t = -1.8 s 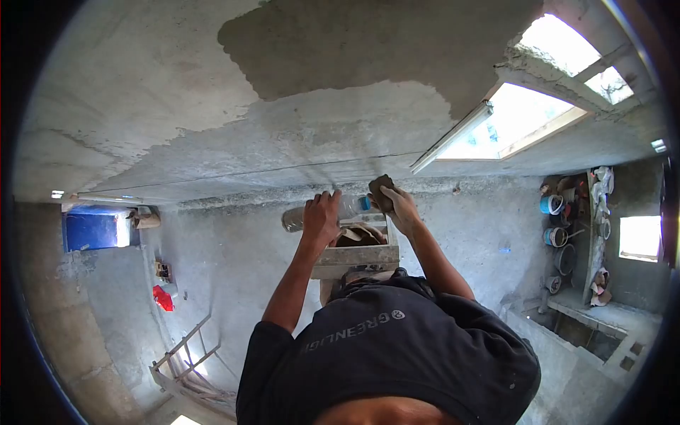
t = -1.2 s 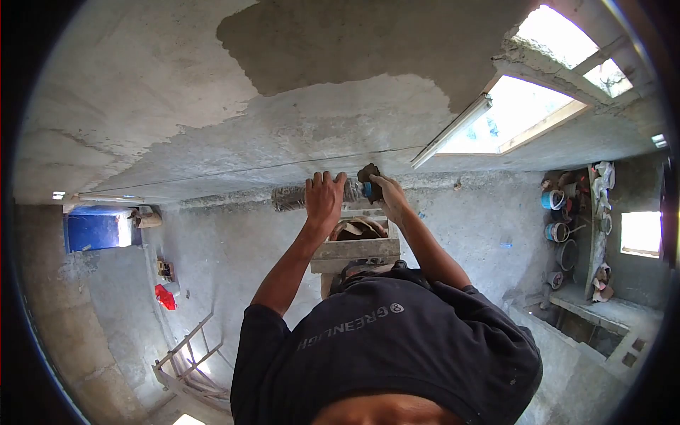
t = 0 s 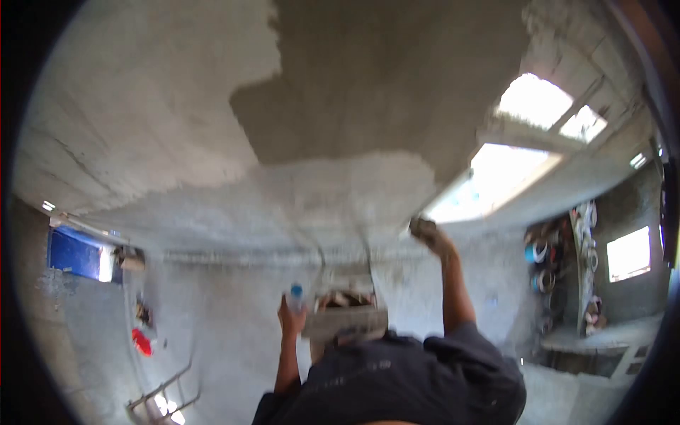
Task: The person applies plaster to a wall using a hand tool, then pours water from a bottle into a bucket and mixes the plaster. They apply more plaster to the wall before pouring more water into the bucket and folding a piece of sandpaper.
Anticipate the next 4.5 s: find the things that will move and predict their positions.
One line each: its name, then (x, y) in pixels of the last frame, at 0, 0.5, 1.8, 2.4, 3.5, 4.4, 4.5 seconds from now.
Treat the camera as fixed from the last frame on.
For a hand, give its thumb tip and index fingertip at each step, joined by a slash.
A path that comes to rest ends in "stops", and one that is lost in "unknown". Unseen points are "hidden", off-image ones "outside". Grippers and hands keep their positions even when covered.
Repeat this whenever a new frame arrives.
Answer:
clear plastic bottle with blue cap: (295, 299) (303, 305) (307, 312) stops
dark plastering sponge: (422, 228) outside outside outside outside outside outside
left hand: (304, 304)/(284, 292) (314, 310)/(299, 300) (314, 314)/(304, 306) stops
right hand: (422, 227)/(415, 221) outside outside outside outside outside outside

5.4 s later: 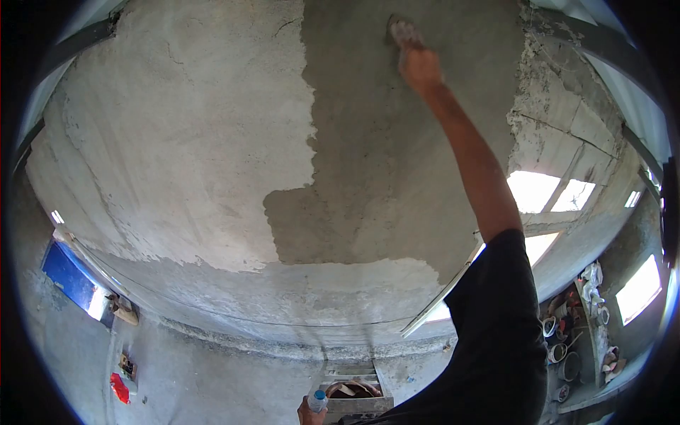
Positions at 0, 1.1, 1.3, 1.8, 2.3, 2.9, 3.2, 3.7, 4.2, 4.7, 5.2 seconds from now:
clear plastic bottle with blue cap: (318, 402) (318, 402) (323, 395) (341, 386) (352, 386) (363, 390) (366, 392) (365, 394) (367, 392) (360, 391) (357, 397)
dark plastering sponge: (401, 30) (376, 136) (371, 293) (375, 384) (371, 381) (376, 384) (374, 382) (378, 384) (381, 381) (378, 384) (375, 391)
left hand: (323, 403)/(317, 395) (329, 409)/(315, 400) (330, 395)/(323, 391) (349, 387)/(344, 381) (352, 395)/(347, 380) (366, 400)/(356, 384) (367, 402)/(358, 385) (364, 404)/(360, 384) (372, 403)/(363, 384) (372, 400)/(364, 382) (366, 407)/(361, 394)
right hand: (406, 56)/(395, 32) (382, 148)/(380, 141) (367, 290)/(363, 284) (369, 381)/(370, 378) (367, 380)/(365, 379) (373, 382)/(367, 380) (373, 384)/(367, 380) (379, 386)/(375, 381) (382, 382)/(377, 379) (377, 381)/(376, 378) (370, 388)/(367, 386)

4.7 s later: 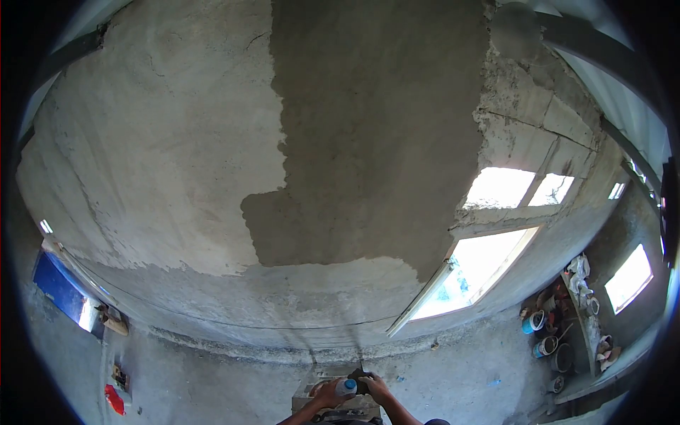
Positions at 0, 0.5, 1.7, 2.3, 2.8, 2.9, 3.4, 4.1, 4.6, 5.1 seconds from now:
clear plastic bottle with blue cap: (343, 388) (340, 394) (310, 407) (309, 404) stops
dark plastering sponge: (360, 380) (358, 388) (374, 405) (369, 400) (365, 399) (362, 397) (362, 396) (361, 395) (370, 396) (370, 399)
left hand: (355, 397)/(347, 379) (350, 404)/(345, 391) (317, 408)/(310, 402) (322, 404)/(312, 399) stops
right hand: (360, 378)/(358, 375) (352, 385)/(350, 383) (368, 402)/(369, 400) (364, 400)/(365, 399) (365, 395)/(367, 394) (367, 392)/(368, 392) (366, 398)/(367, 396) (362, 400)/(364, 400) (374, 397)/(374, 395) (374, 400)/(375, 398)

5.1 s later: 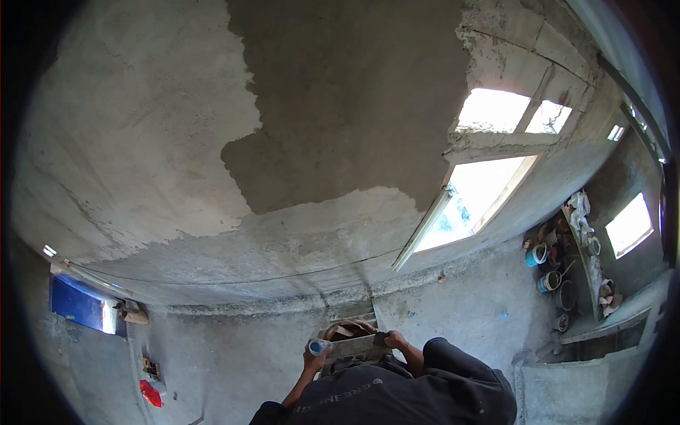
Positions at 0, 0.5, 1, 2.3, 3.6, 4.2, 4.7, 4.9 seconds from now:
dark plastering sponge: (381, 339) (378, 336) (382, 243) (379, 208) (382, 340) (382, 338) stops
right hand: (385, 340)/(386, 338) (377, 340)/(382, 336) (378, 239)/(376, 236) (375, 205)/(382, 182) (382, 344)/(385, 341) (382, 341)/(385, 340) stops

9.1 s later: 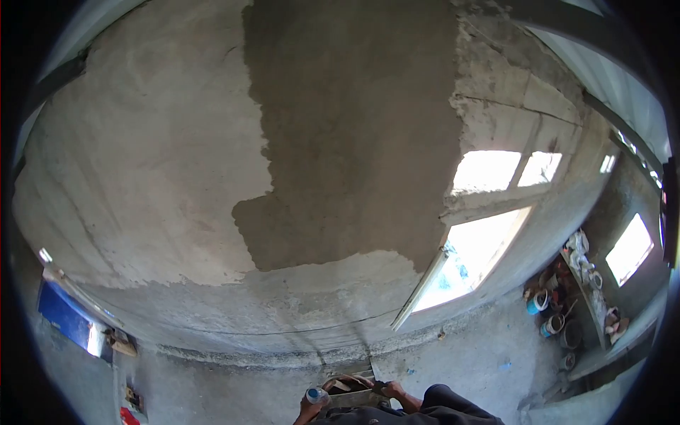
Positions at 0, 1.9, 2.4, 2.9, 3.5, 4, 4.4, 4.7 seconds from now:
clear plastic bottle with blue cap: (317, 396) (321, 409) hidden hidden (321, 403) stops
left hand: (328, 400)/(319, 394) (301, 357)/(296, 352) (308, 328)/(303, 321) (308, 345)/(302, 338) (317, 368)/(309, 360) (332, 415)/(320, 404) (332, 416)/(309, 395) outside/(296, 408)
right hand: (379, 390)/(383, 388) (371, 393)/(374, 392) (369, 392)/(372, 378) (373, 396)/(374, 382) stops

